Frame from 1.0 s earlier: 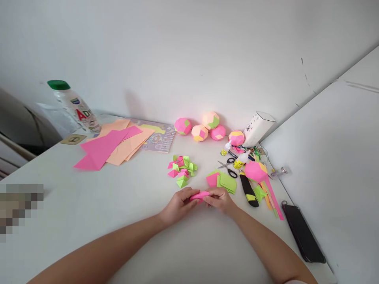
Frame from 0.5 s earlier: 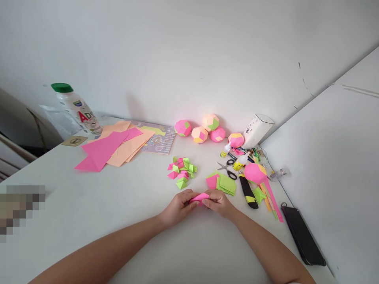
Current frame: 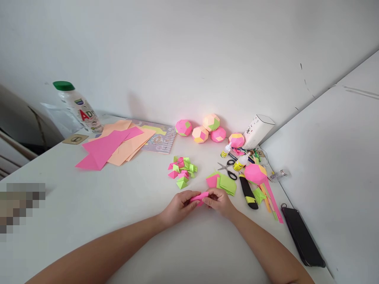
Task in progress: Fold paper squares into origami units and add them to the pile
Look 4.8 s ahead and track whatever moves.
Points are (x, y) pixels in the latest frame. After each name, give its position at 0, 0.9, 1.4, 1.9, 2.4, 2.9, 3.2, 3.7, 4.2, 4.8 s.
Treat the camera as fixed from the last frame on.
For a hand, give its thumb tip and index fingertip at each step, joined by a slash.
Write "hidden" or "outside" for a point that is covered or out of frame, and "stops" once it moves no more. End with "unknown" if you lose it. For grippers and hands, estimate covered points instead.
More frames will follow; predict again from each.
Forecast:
small pink paper square: (200, 197) (200, 201) (200, 202) (200, 203) (200, 202) (199, 204) (198, 205) (198, 205) (197, 207) (198, 204)
left hand: (199, 201)/(204, 199) (198, 203)/(203, 208) (198, 203)/(201, 209) (200, 201)/(201, 207) (199, 201)/(200, 207) (200, 202)/(198, 209) (199, 200)/(198, 206) (198, 199)/(197, 205) (199, 201)/(197, 205) (192, 197)/(189, 200)
right hand: (204, 200)/(204, 200) (204, 198)/(204, 196) (206, 197)/(204, 197) (206, 197)/(206, 198) (208, 193)/(207, 198) (203, 199)/(202, 199) (204, 200)/(202, 199) (203, 200)/(202, 199) (202, 202)/(200, 202) (204, 198)/(204, 200)

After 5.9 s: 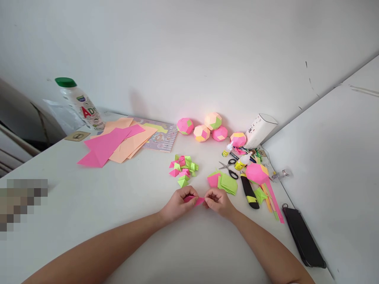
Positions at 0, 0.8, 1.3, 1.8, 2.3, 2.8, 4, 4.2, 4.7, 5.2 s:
left hand: (198, 198)/(196, 202) (197, 194)/(194, 199) (198, 193)/(196, 198) (200, 203)/(207, 203) (201, 202)/(206, 195) (201, 200)/(205, 203) (201, 202)/(204, 205) (201, 201)/(204, 198) (202, 201)/(203, 202) (201, 197)/(198, 202)

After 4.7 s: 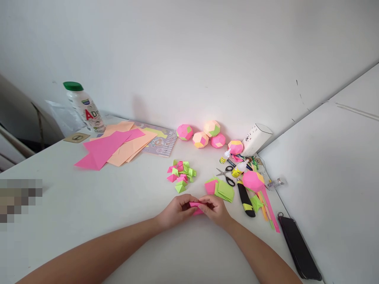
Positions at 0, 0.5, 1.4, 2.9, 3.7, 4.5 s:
left hand: (199, 207)/(200, 208) (198, 203)/(195, 208) (196, 205)/(194, 212) (196, 209)/(195, 212) (193, 205)/(189, 207) (193, 195)/(192, 196)
right hand: (199, 206)/(198, 203) (200, 206)/(197, 204) (200, 206)/(199, 210) (201, 208)/(202, 213) (202, 206)/(205, 207) (202, 202)/(203, 202)

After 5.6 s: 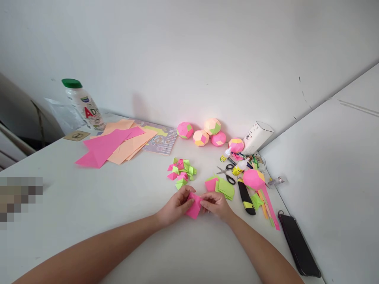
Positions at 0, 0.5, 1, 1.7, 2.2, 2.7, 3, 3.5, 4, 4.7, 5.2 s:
left hand: (195, 198)/(195, 195) (198, 205)/(199, 201) (197, 202)/(200, 200) (197, 203)/(200, 201) (198, 203)/(200, 201) (197, 203)/(200, 200) (196, 203)/(199, 205) (197, 203)/(199, 200) (198, 203)/(198, 203) (197, 202)/(197, 202) (198, 201)/(198, 200)

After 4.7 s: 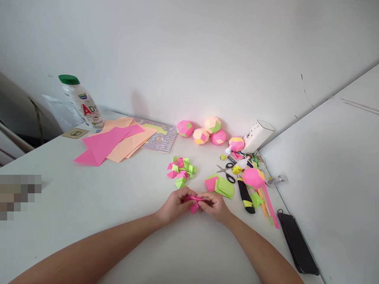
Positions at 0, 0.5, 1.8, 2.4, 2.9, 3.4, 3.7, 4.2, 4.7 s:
small pink paper square: (195, 203) (194, 202) (197, 205) (197, 207) (196, 210) (198, 209) (198, 209) (198, 210) (198, 197)
left hand: (197, 200)/(197, 200) (197, 200)/(198, 198) (196, 202)/(199, 206) (196, 204)/(199, 206) (194, 205)/(195, 211) (196, 203)/(185, 210) (195, 202)/(184, 209) (197, 203)/(192, 205) (194, 193)/(191, 194)
right hand: (199, 204)/(196, 198) (198, 204)/(193, 201) (198, 203)/(196, 203) (200, 204)/(198, 207) (199, 207)/(199, 210) (201, 201)/(203, 206) (202, 200)/(202, 204) (200, 202)/(202, 205) (201, 202)/(199, 199)

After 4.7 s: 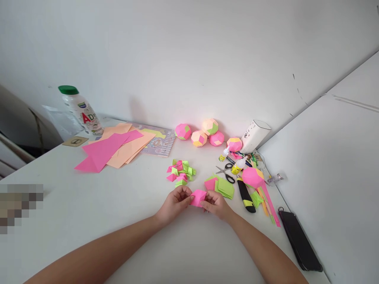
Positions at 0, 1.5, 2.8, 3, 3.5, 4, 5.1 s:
small pink paper square: (198, 198) (188, 200) (186, 201) (186, 202) (186, 203) (186, 202) (183, 198)
left hand: (194, 195)/(190, 196) (187, 201)/(187, 197) stops
right hand: (201, 203)/(199, 201) (192, 197)/(191, 199) (190, 199)/(190, 197) (191, 199)/(189, 195) (190, 200)/(188, 197) (190, 200)/(189, 197) (190, 200)/(190, 201)

